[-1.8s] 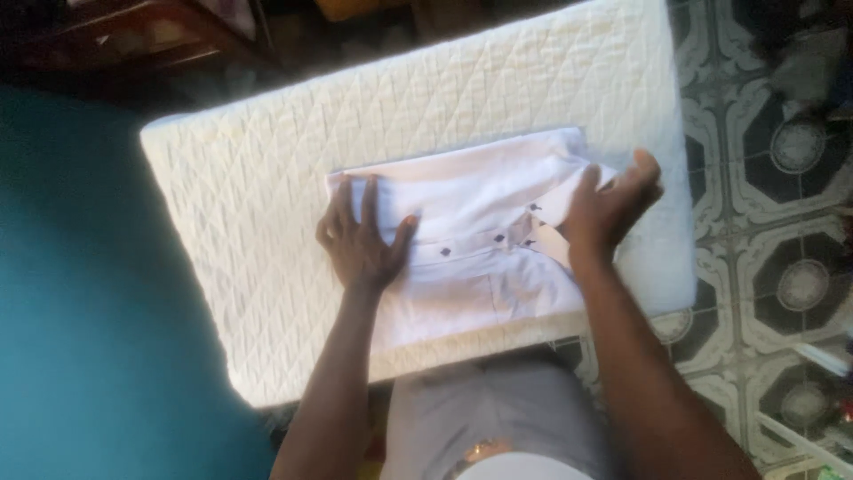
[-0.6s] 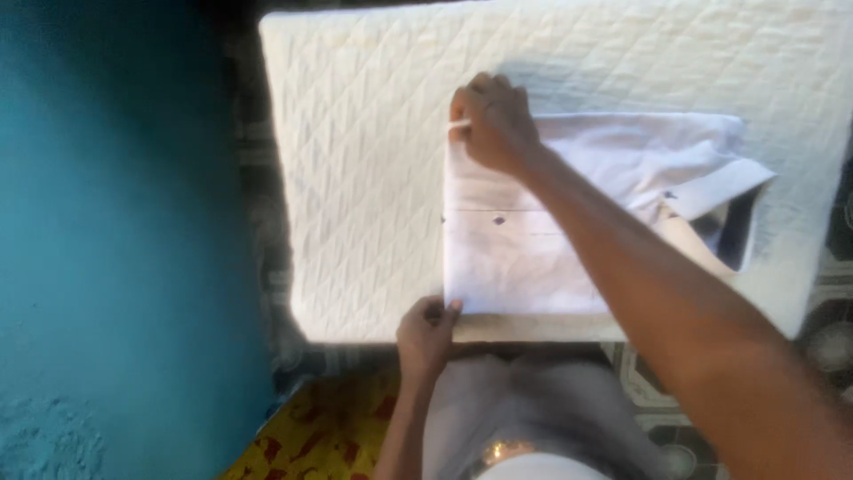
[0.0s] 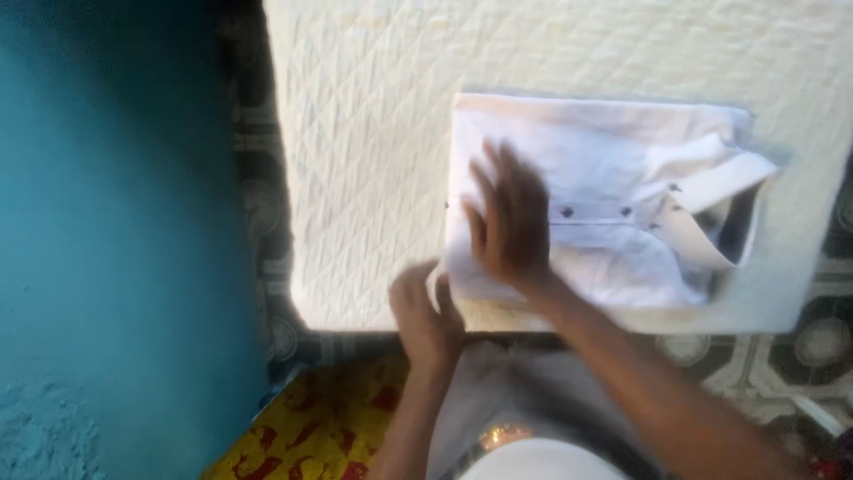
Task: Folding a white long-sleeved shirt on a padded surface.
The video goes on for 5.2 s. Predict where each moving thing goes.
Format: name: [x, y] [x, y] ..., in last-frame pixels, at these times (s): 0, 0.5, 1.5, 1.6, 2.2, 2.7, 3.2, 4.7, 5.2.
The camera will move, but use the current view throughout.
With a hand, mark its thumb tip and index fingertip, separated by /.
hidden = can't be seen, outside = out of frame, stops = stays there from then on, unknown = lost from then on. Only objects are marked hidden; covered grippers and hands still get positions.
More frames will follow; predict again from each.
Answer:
white button-up shirt: [597, 205] [593, 206] [599, 199] [575, 188] [594, 210] [592, 201] [599, 188] [598, 178] [598, 178]
left hand: [449, 279]/[435, 266] [517, 255]/[491, 204] [490, 245]/[464, 234] [454, 255]/[431, 257] [446, 280]/[444, 289] [443, 280]/[437, 281] [537, 235]/[501, 180] [545, 233]/[502, 175] [539, 242]/[502, 181]
right hand: [467, 200]/[475, 164] [524, 268]/[550, 223] [684, 303]/[703, 292] [693, 299]/[703, 295] [694, 306]/[703, 302] [692, 301]/[702, 293] [531, 257]/[557, 212] [620, 287]/[648, 253] [422, 146]/[453, 79]

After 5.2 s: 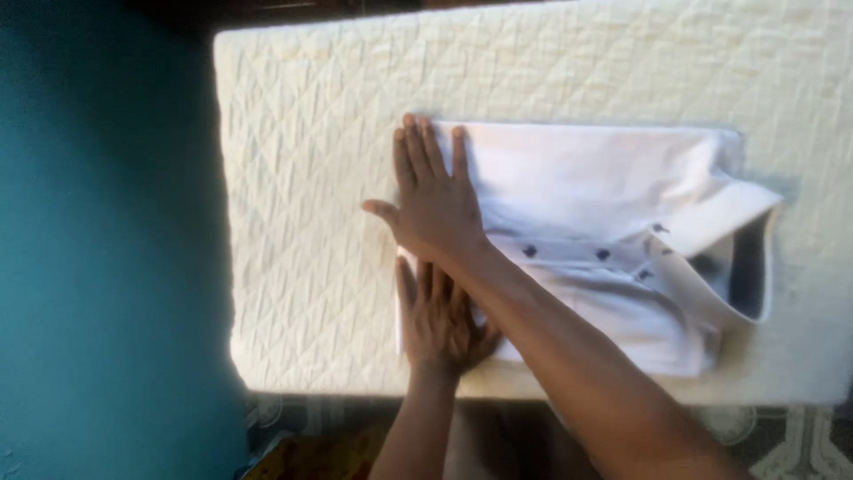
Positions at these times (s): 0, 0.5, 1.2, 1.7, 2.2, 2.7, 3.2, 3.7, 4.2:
left hand: [508, 313]/[464, 243] [500, 314]/[447, 247] [481, 331]/[410, 274] stops
right hand: [366, 207]/[401, 135] [355, 187]/[393, 112] [361, 186]/[402, 111] [439, 213]/[455, 136] [491, 147]/[532, 61] [656, 96]/[607, 116] [568, 167]/[632, 120] [525, 168]/[602, 106] [429, 174]/[484, 97]

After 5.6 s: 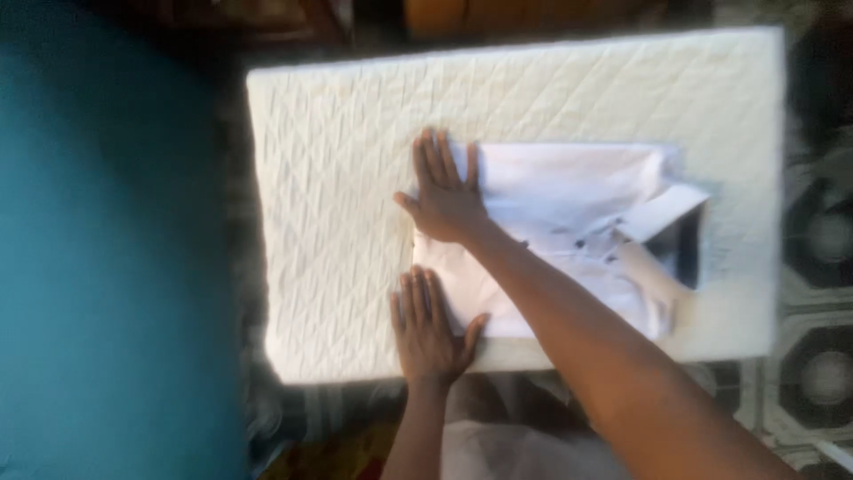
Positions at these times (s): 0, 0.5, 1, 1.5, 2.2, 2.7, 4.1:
white button-up shirt: [549, 241] [547, 245] [567, 212] [588, 10] [495, 174] [498, 207] [496, 208]
left hand: [484, 317]/[424, 273] [430, 330]/[416, 335] [461, 292]/[465, 292] [403, 78]/[398, 44] [416, 323]/[400, 308] [430, 343]/[423, 350] [497, 159]/[480, 150]
right hand: [396, 197]/[418, 143] [443, 174]/[431, 149] [499, 146]/[498, 125] outside [600, 292]/[612, 275] [597, 318]/[608, 323] [508, 191]/[506, 164]

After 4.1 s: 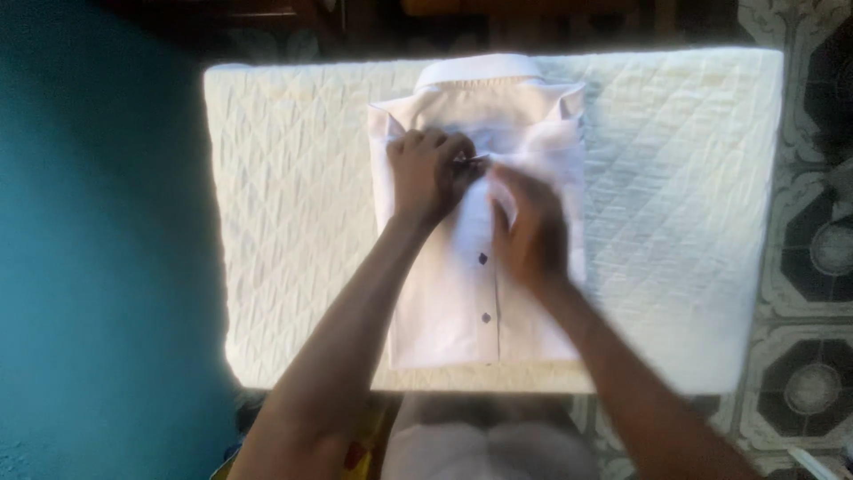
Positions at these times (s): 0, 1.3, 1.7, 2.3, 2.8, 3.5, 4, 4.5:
white button-up shirt: [480, 216] [485, 199] stops
left hand: [484, 166]/[467, 156] [517, 315]/[484, 256] [515, 314]/[484, 254] [460, 237]/[407, 183] [463, 232]/[408, 173] [466, 226]/[401, 165] stops
right hand: [490, 201]/[490, 175] [495, 151]/[506, 98] [511, 286]/[544, 233] [505, 229]/[548, 172] [506, 221]/[557, 161] stops

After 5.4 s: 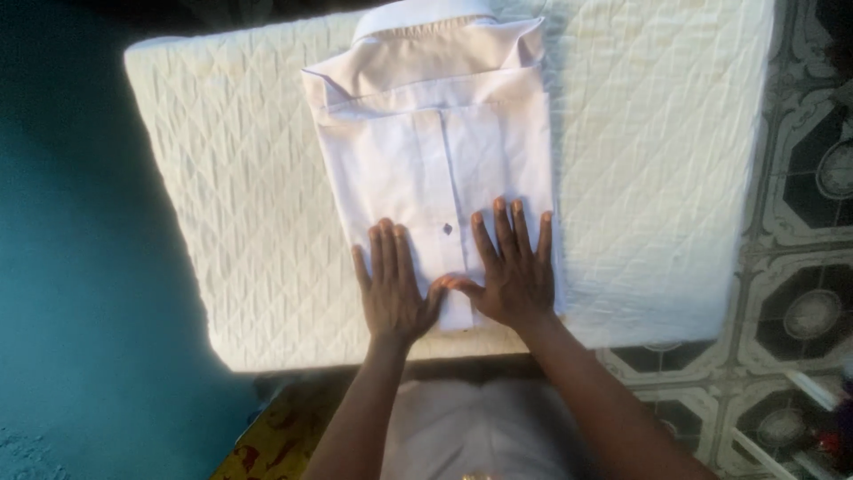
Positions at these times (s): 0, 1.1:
right hand: [448, 286]/[478, 215] [478, 302]/[519, 238]

